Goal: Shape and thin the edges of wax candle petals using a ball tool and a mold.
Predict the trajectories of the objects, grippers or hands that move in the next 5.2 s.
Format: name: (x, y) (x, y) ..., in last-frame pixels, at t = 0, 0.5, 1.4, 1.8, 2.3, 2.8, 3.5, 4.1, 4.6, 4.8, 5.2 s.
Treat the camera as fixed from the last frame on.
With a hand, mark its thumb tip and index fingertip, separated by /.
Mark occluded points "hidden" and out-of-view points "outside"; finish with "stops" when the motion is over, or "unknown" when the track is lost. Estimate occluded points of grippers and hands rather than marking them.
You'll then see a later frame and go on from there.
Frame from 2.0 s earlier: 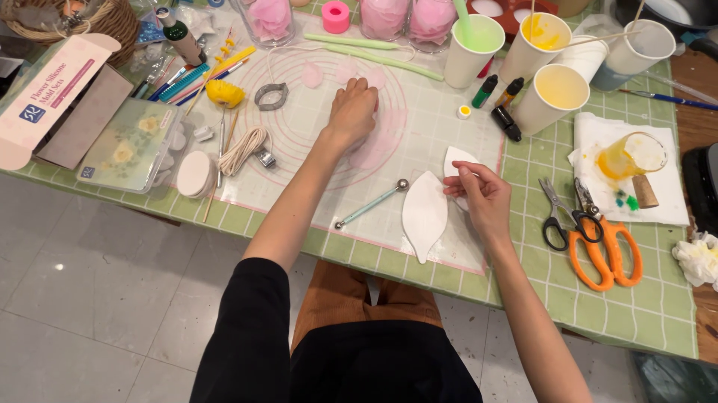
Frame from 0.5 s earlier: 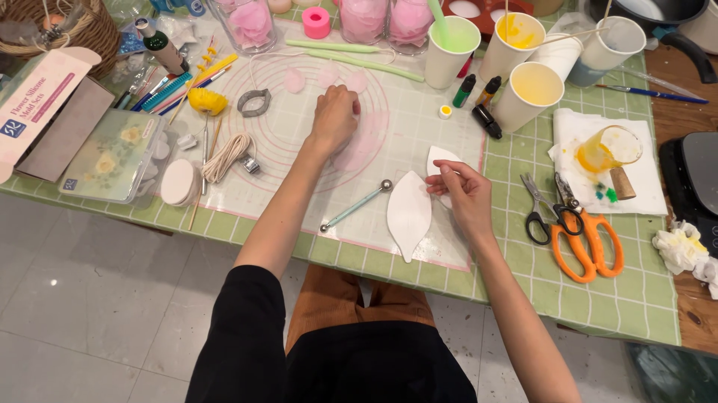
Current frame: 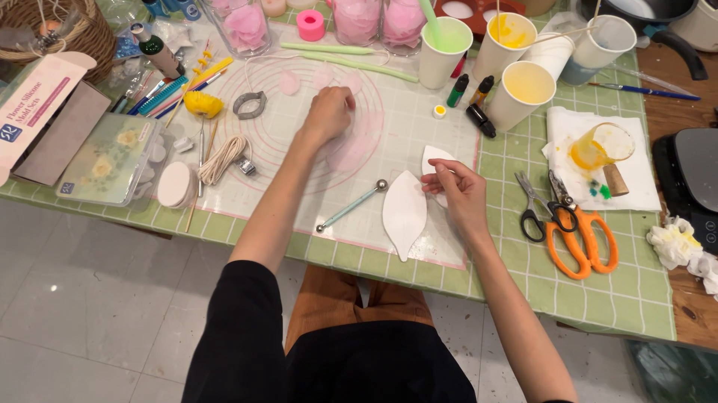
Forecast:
pink wax petal: hidden hidden hidden hidden (330, 121) (402, 197) (402, 227) stops
white leaf-shaped mold top half: (435, 161) (435, 161) (435, 161) (435, 161) (435, 161) (435, 161) (435, 161) (435, 161) (435, 161) (438, 188) (432, 184)
left hand: (340, 113)/(350, 109) (342, 116)/(350, 114) (343, 113)/(350, 113) (338, 116)/(350, 115) (329, 104)/(332, 102) (397, 173)/(397, 175) (401, 207)/(401, 206) (397, 206)/(398, 199) (401, 199)/(392, 192) (397, 186)/(393, 183) (421, 181)/(417, 165)
right hand: (440, 166)/(430, 162) (440, 166)/(429, 162) (439, 166)/(428, 162) (439, 166)/(428, 162) (441, 166)/(430, 163) (413, 199)/(411, 185) (412, 229)/(416, 227) (398, 243)/(411, 222) (425, 221)/(438, 206) (436, 219)/(467, 184) (428, 199)/(469, 173)

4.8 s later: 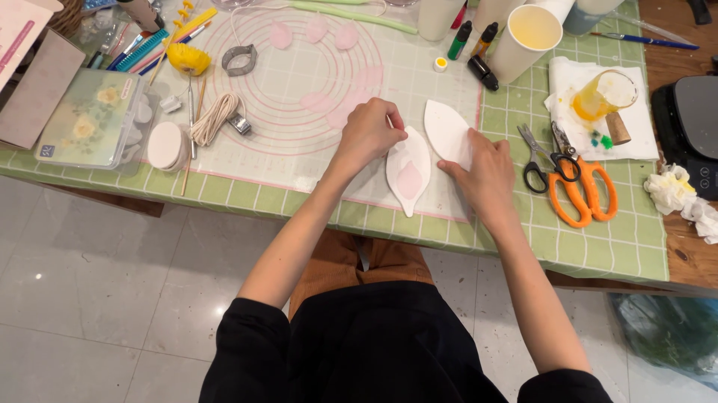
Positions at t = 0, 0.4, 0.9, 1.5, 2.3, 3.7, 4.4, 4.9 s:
white leaf-shaped mold top half: (448, 132) (442, 128) (412, 161) (408, 164) (409, 153) (408, 145) (411, 143) (411, 138)
left hand: (402, 137)/(397, 134) (425, 131)/(420, 116) (394, 161)/(390, 135) (389, 167)/(386, 143) (406, 217)/(416, 196) (406, 205)/(408, 173) (394, 175)/(399, 171) (399, 171)/(400, 164)
right hand: (440, 170)/(472, 133) (434, 148)/(474, 121) (427, 182)/(436, 158) (421, 187)/(429, 165) (434, 206)/(419, 195) (425, 187)/(421, 174) (429, 184)/(423, 168) (429, 177)/(425, 163)

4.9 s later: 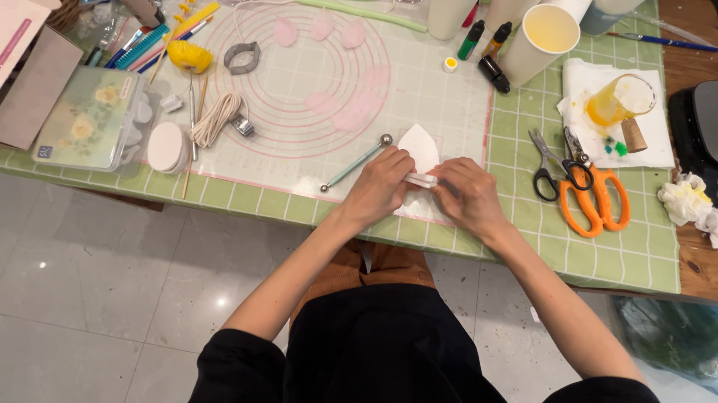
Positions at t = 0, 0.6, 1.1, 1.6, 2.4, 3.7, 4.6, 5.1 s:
white leaf-shaped mold bottom half: (418, 184) (420, 189) (418, 188) (420, 180) (417, 182) (413, 178) (416, 205) (414, 219)
left hand: (406, 182)/(407, 175) (409, 197)/(410, 173) (395, 177)/(405, 175) (399, 173)/(410, 162) (401, 174)/(411, 164) (402, 175)/(416, 166) (405, 186)/(409, 179) (425, 210)/(411, 186)
right hand: (437, 188)/(433, 175) (443, 187)/(433, 173) (435, 195)/(434, 165) (448, 175)/(434, 162) (447, 175)/(432, 162) (446, 178)/(423, 163) (436, 184)/(423, 169) (435, 189)/(426, 178)

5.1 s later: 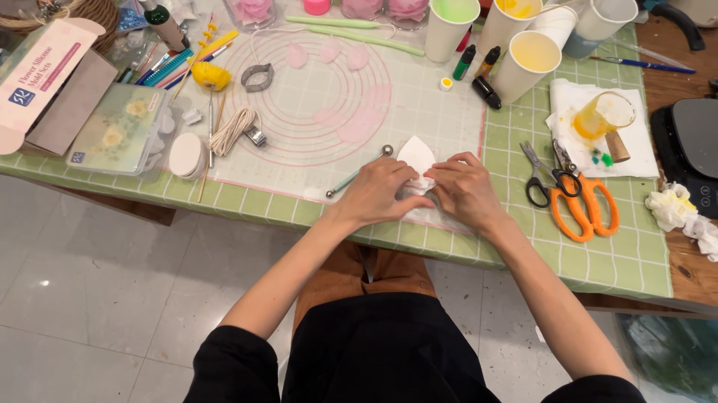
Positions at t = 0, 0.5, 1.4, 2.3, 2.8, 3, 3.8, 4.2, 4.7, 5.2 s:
pink wax petal: hidden (421, 189) (422, 180) (445, 160) (444, 165) (444, 164) stops
white leaf-shaped mold top half: (416, 160) (423, 155) (472, 130) stops
white leaf-shaped mold bottom half: (417, 189) (424, 194) (426, 159) stops
teal ball tool with metal tips: (350, 177) (350, 177) (350, 177) (350, 177) (370, 161) (379, 147) (417, 159) (421, 161) (425, 160) (432, 173)
left hand: (427, 203)/(414, 181) (428, 172)/(417, 176) (427, 193)/(423, 170) (444, 180)/(443, 168) (360, 169)/(355, 163) (378, 157)/(367, 153) (415, 161)/(405, 171) (424, 166)/(415, 167) (426, 165)/(418, 167) (426, 178)/(426, 176)
right hand: (436, 188)/(428, 176) (436, 201)/(440, 200) (434, 201)/(430, 191) (488, 136)/(425, 126) (470, 135)/(438, 123) (477, 131)/(434, 123) (480, 130)/(435, 131) (482, 129)/(433, 128) (486, 131)/(443, 125) (501, 132)/(439, 122)

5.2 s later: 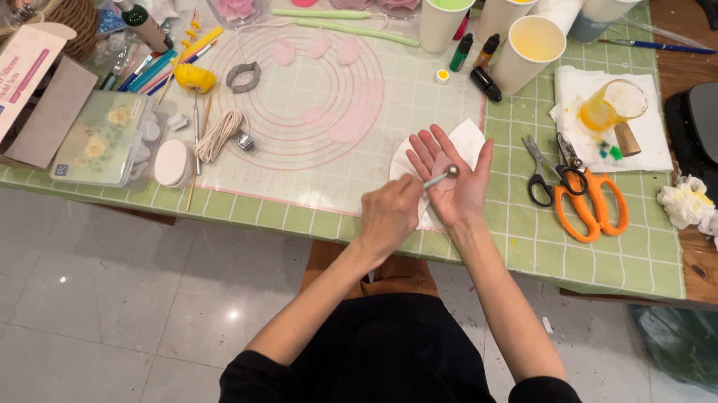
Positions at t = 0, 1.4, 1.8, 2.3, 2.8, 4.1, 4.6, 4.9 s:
teal ball tool with metal tips: (424, 185) (414, 185) (415, 182) (414, 170) (417, 173) (421, 162) (433, 190) (418, 174)
left hand: (418, 191)/(417, 188) (410, 189)/(408, 190) (411, 185)/(408, 186) (410, 178)/(407, 184) (417, 179)/(401, 184) (420, 167)/(409, 172) (426, 201)/(428, 197) (414, 180)/(406, 184)
right hand: (496, 140)/(432, 128) (493, 136)/(440, 126) (487, 138)/(438, 128) (483, 137)/(437, 130) (482, 138)/(440, 130) (480, 139)/(439, 132) (493, 138)/(437, 128) (487, 137)/(442, 129)

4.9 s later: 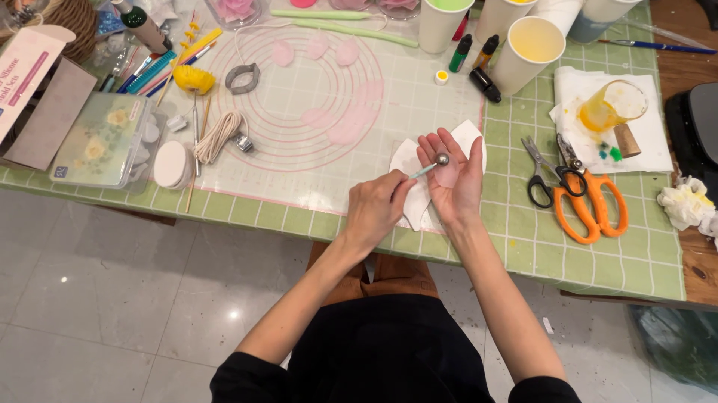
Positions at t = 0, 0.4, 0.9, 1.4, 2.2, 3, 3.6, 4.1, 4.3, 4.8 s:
pink wax petal: (447, 172) (446, 171) (444, 171) (432, 174) (412, 199) (423, 209) (420, 203) (419, 187) stops
teal ball tool with metal tips: (415, 176) (411, 178) (407, 169) (363, 169) (323, 211) stops
left hand: (411, 181)/(404, 186) (404, 181)/(398, 183) (400, 174)/(393, 180) (378, 170)/(370, 159) (393, 187)/(400, 175) (411, 193)/(413, 188) (410, 181)/(411, 182) (415, 178)/(414, 169) (408, 173)/(408, 166) (408, 178)/(407, 176)
right hand: (483, 138)/(439, 131) (482, 138)/(437, 130) (481, 138)/(440, 129) (452, 144)/(425, 135) (415, 191)/(398, 190) (423, 198)/(407, 203) (424, 193)/(407, 198) (427, 181)/(418, 167) (426, 183)/(423, 176) (427, 178)/(419, 181)

